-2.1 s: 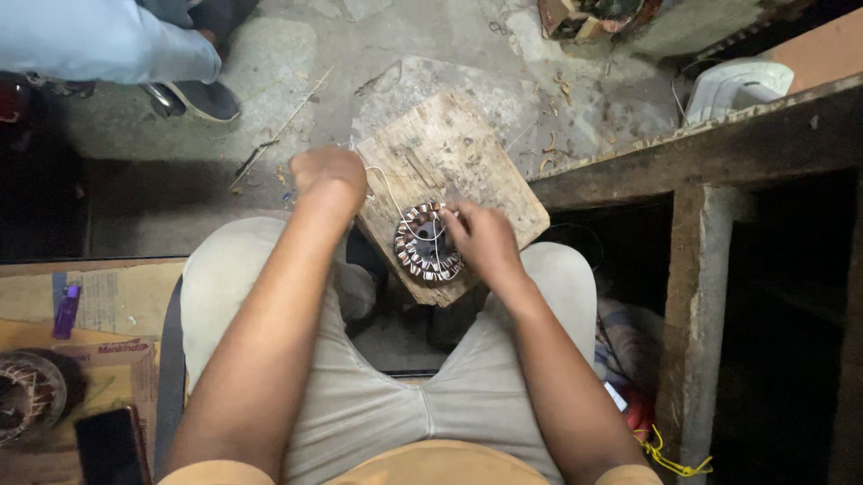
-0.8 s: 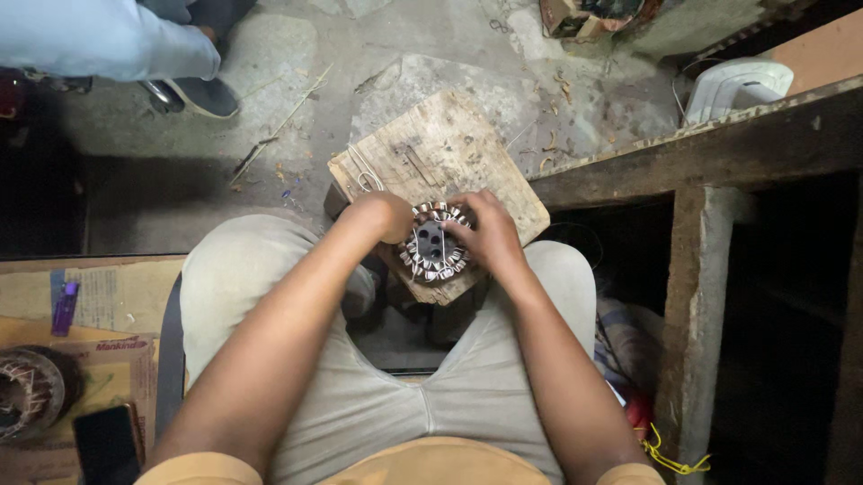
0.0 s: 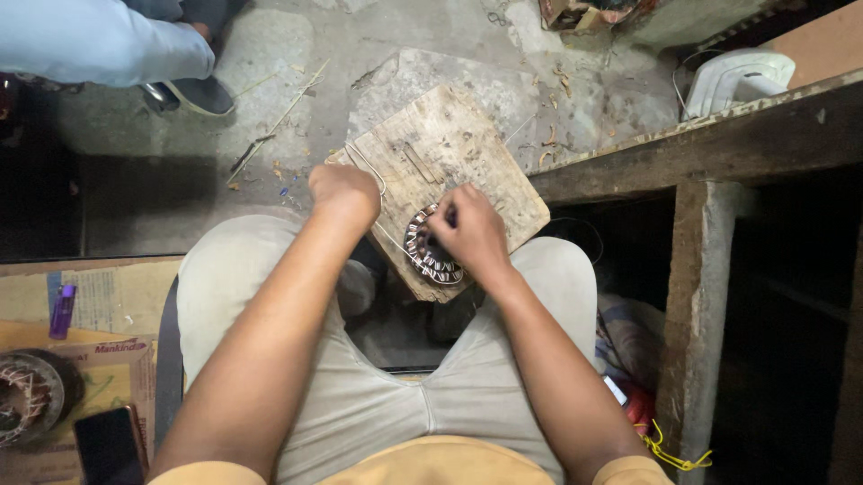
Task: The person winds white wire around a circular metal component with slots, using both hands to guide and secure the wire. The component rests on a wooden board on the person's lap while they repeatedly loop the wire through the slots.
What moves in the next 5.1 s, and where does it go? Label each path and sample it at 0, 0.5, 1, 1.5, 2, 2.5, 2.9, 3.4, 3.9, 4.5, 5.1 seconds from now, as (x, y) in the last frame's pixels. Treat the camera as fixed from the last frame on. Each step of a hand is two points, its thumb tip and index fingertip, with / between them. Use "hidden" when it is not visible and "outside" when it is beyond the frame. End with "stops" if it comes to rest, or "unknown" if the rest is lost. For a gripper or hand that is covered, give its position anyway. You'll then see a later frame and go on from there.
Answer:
white wire: (390, 237) (395, 249) (440, 236) (431, 196) (430, 213) (445, 215) (462, 235) (430, 229) (430, 231) (536, 274) (537, 286)
left hand: (356, 201)/(356, 198) (406, 224)/(420, 203) (434, 201)/(433, 190) (407, 166)/(407, 155) (417, 155)/(406, 161) (398, 212)/(408, 191) (414, 205)/(419, 196) (396, 110)/(396, 104) (99, 299)/(86, 301) (90, 410)/(77, 423) (269, 305)/(268, 276)
right hand: (437, 211)/(445, 208) (436, 219)/(437, 204) (447, 213)/(448, 203) (510, 200)/(461, 191) (487, 272)/(444, 275) (522, 252)/(468, 248) (580, 242)/(510, 257) (562, 248)/(500, 257) (596, 281)/(499, 277) (700, 272)/(581, 223) (575, 323)/(568, 343)

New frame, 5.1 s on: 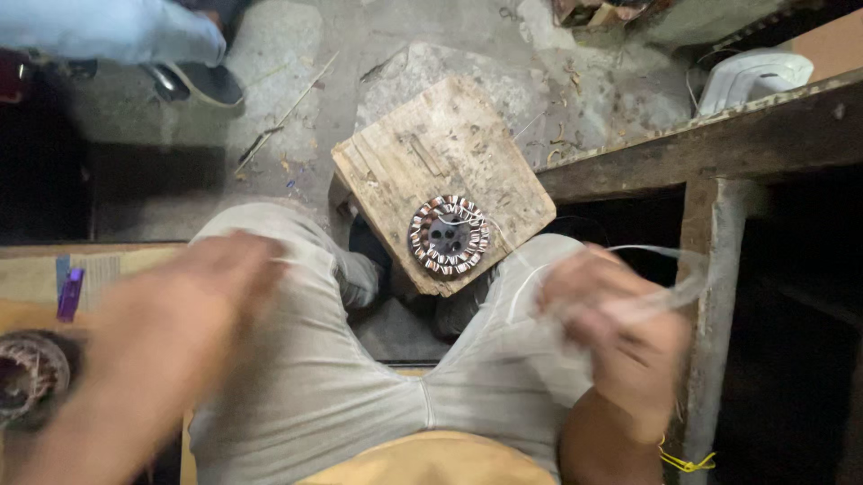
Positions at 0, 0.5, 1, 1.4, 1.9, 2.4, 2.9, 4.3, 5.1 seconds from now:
white wire: (539, 276) (467, 232) (524, 220) (521, 218) (522, 216) (528, 218) (525, 217) (451, 159) (477, 139)
left hand: (271, 288)/(271, 259) (489, 420)/(507, 405) (403, 196)/(409, 194) (412, 203)/(412, 201) (414, 200)/(422, 200) (419, 197)/(426, 193) (435, 201)/(431, 191) (391, 93)/(393, 97) (375, 130)/(368, 86)
right hand: (577, 313)/(569, 334) (458, 260)/(465, 250) (441, 218)/(449, 212) (436, 214)/(446, 209) (431, 225)/(445, 209) (440, 222)/(454, 200) (450, 220)/(452, 201) (536, 201)/(514, 190) (483, 196)/(489, 180)

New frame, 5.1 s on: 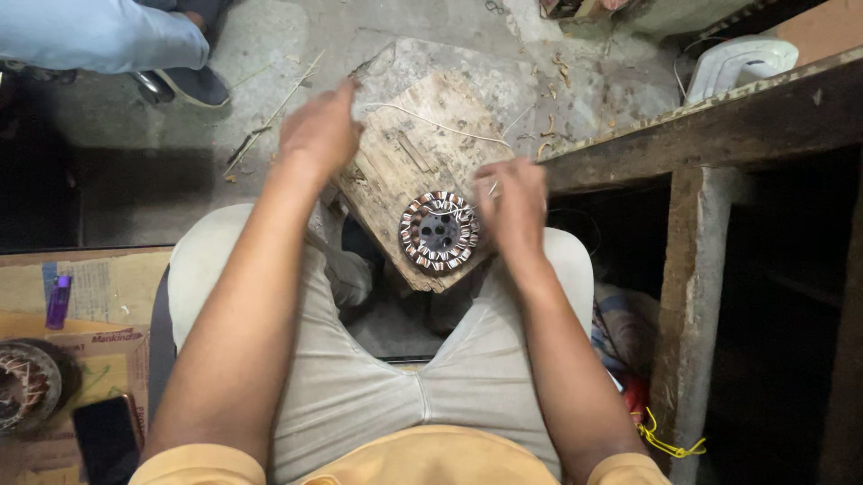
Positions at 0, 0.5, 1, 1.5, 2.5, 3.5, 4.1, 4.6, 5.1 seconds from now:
white wire: (465, 133) (477, 137) (475, 139) (464, 137) (403, 147) (401, 198) (361, 161) (410, 254) (464, 193)
left hand: (363, 126)/(355, 82) (394, 171)/(401, 159) (404, 206)/(419, 189) (443, 200)/(417, 208) (310, 11)/(325, 44) (366, 138)/(384, 114) (434, 209)/(437, 194) (414, 184)/(424, 182) (435, 182)/(433, 174)
right hand: (473, 190)/(478, 174) (437, 199)/(447, 192) (442, 208)/(444, 207) (446, 196)/(451, 193) (503, 198)/(479, 234) (444, 284)/(449, 277) (447, 244)/(455, 233) (434, 210)/(443, 203) (491, 201)/(454, 187)

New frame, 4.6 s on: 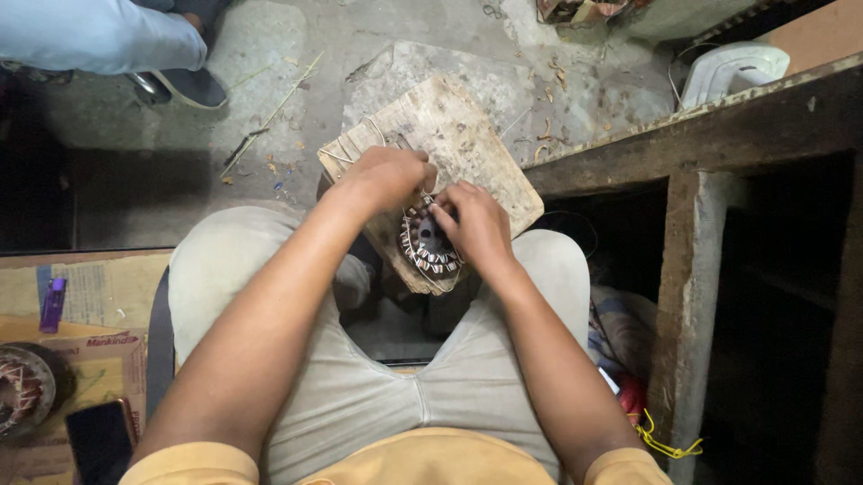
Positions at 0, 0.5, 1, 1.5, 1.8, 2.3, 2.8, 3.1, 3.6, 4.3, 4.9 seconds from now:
white wire: (410, 256) (464, 195) (442, 243) (392, 289) (440, 243) (441, 245) (439, 246) (441, 257) (438, 281) (438, 242) (437, 235)
left hand: (414, 187)/(424, 185) (434, 185)/(432, 177) (436, 128)/(436, 142) (371, 123)/(383, 112) (376, 141)/(387, 130) (388, 124)/(400, 96) (390, 143)/(423, 128) (397, 129)/(422, 116) (402, 184)/(427, 171) (421, 208)/(428, 190) (419, 182)/(429, 181)
right hand: (433, 212)/(442, 205) (492, 203)/(455, 190) (529, 387)/(482, 365) (469, 297)/(469, 288) (443, 210)/(446, 201) (451, 198)/(456, 177) (448, 198)/(436, 188) (422, 230)/(441, 203) (419, 215)/(443, 212) (472, 178)/(441, 207) (462, 188)/(429, 189)

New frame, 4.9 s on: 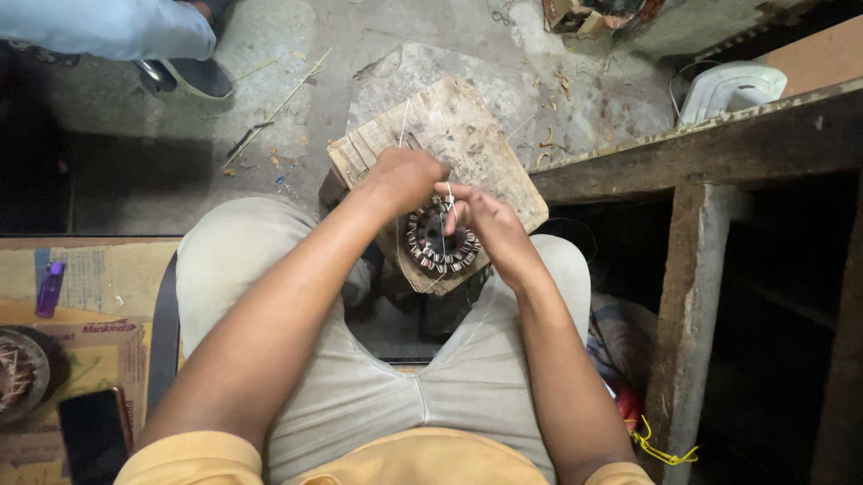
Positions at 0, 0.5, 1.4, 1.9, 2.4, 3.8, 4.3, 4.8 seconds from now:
white wire: (444, 236) (441, 181) (421, 123) (377, 99) (383, 221) (398, 249) (449, 239) (440, 161)
left hand: (427, 183)/(437, 182) (428, 100)/(423, 104) (406, 52)/(374, 26) (334, 20)/(314, 10) (366, 124)/(387, 105) (415, 184)/(433, 173) (440, 196)/(444, 189) (432, 108)/(430, 106)
right hand: (473, 190)/(438, 190) (462, 189)/(447, 182) (520, 202)/(453, 192) (539, 288)/(487, 282) (490, 286)/(489, 275) (443, 210)/(450, 206) (453, 208)/(456, 208) (459, 192)/(446, 193)

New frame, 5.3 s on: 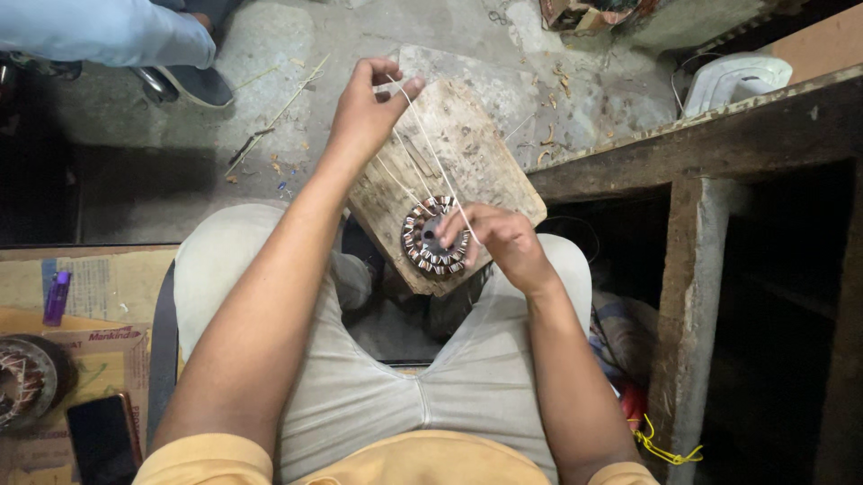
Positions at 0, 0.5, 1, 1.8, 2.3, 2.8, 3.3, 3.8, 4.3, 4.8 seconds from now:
white wire: (434, 158) (417, 195) (403, 281) (387, 226) (389, 229) (388, 228) (387, 228) (434, 231) (429, 234) (451, 177)
left hand: (417, 84)/(391, 71) (401, 72)/(384, 65) (375, 109)/(382, 99) (388, 166)/(408, 144) (395, 197)/(407, 191) (412, 201)/(421, 193) (417, 205)/(421, 203) (416, 189)/(424, 178) (456, 191)/(438, 187) (441, 115)/(416, 95)
right hand: (514, 232)/(446, 221) (450, 356)/(423, 328) (472, 415)/(436, 362) (439, 282)/(423, 196) (432, 224)/(430, 212) (442, 229)/(447, 219) (430, 231)/(436, 219) (459, 218)/(457, 233) (553, 206)/(463, 202) (536, 224)/(476, 243)

